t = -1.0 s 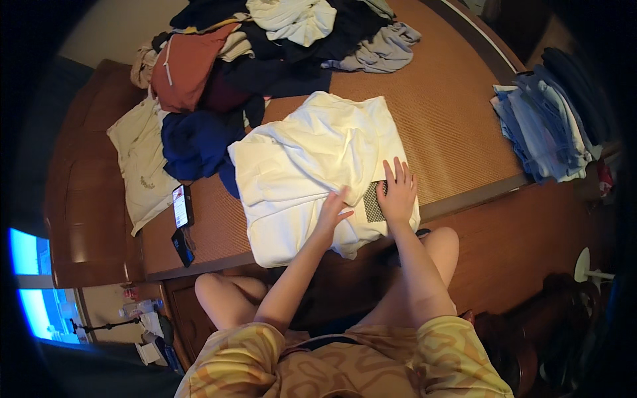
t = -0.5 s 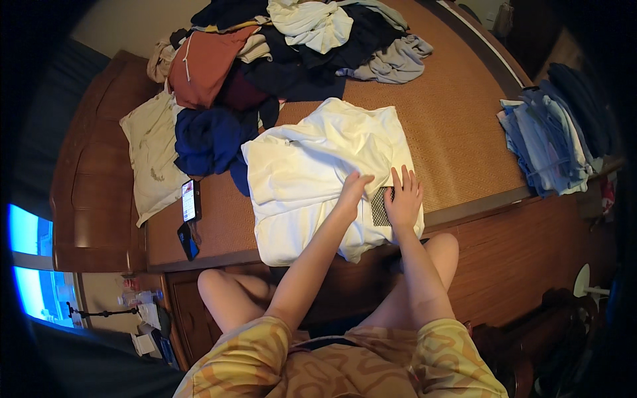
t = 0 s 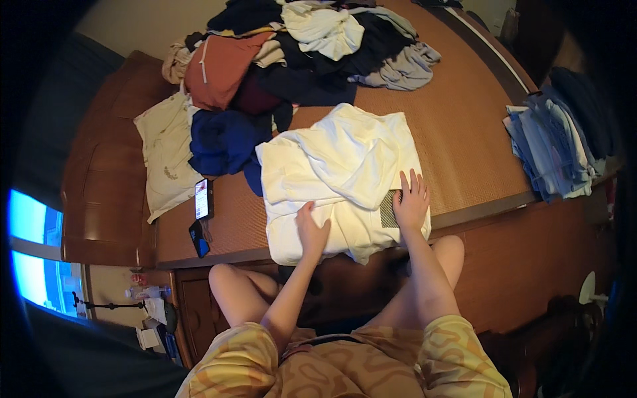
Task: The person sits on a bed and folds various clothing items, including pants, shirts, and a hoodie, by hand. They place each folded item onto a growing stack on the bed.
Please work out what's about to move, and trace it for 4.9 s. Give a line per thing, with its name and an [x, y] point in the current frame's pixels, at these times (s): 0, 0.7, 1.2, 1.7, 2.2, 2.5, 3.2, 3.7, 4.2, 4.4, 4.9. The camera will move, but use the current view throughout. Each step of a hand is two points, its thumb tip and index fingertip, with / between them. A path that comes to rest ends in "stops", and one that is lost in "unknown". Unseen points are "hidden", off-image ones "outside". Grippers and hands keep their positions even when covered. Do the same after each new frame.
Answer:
white sweatshirt: [343, 185] [337, 190] [330, 211] [311, 230] [308, 213] [323, 175] [317, 185] [343, 183] [348, 191] [347, 192] [348, 201]
left hand: [327, 221]/[307, 202] [304, 259]/[296, 252] [277, 268]/[288, 259] [245, 269]/[264, 259] [228, 229]/[234, 213] [280, 198]/[259, 186] [263, 221]/[262, 207] [356, 193]/[358, 170] [376, 232]/[371, 201] [354, 242]/[366, 218] [351, 249]/[362, 231]
right hand: [401, 191]/[405, 172] [424, 220]/[437, 206] [398, 242]/[404, 236] [374, 282]/[374, 262] [440, 195]/[430, 189] [392, 155]/[405, 144] [325, 204]/[326, 189] [395, 179]/[381, 171] [378, 214]/[395, 198] [383, 222]/[410, 208] [365, 234]/[361, 233]

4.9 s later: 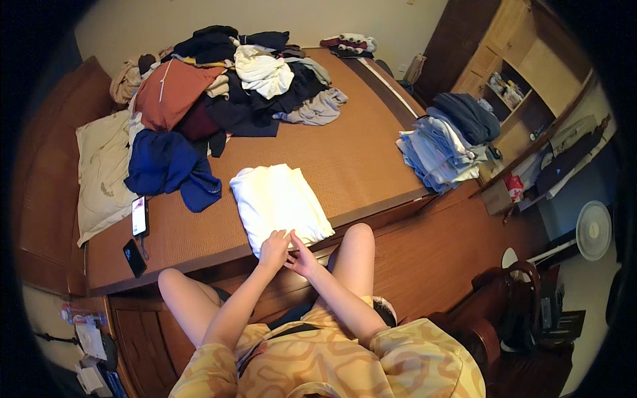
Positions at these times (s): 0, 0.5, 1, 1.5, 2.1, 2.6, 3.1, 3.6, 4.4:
white sweatshirt: [280, 207] [302, 211] [427, 75] [468, 119] [468, 114] stops
left hand: [285, 249]/[293, 231] [301, 285]/[308, 278] [298, 265]/[305, 263] [305, 262]/[311, 261] [296, 259]/[302, 257] [233, 269]/[237, 266] [224, 272]/[226, 270] [215, 274]/[218, 272] [146, 258]/[136, 259]
right hand: [295, 234]/[289, 238] [331, 207]/[319, 204] [467, 69]/[455, 62] [493, 128]/[487, 129] [512, 129]/[525, 139] [453, 112]/[461, 101] [483, 122]/[489, 116] [470, 132]/[472, 121] [264, 229]/[276, 204]

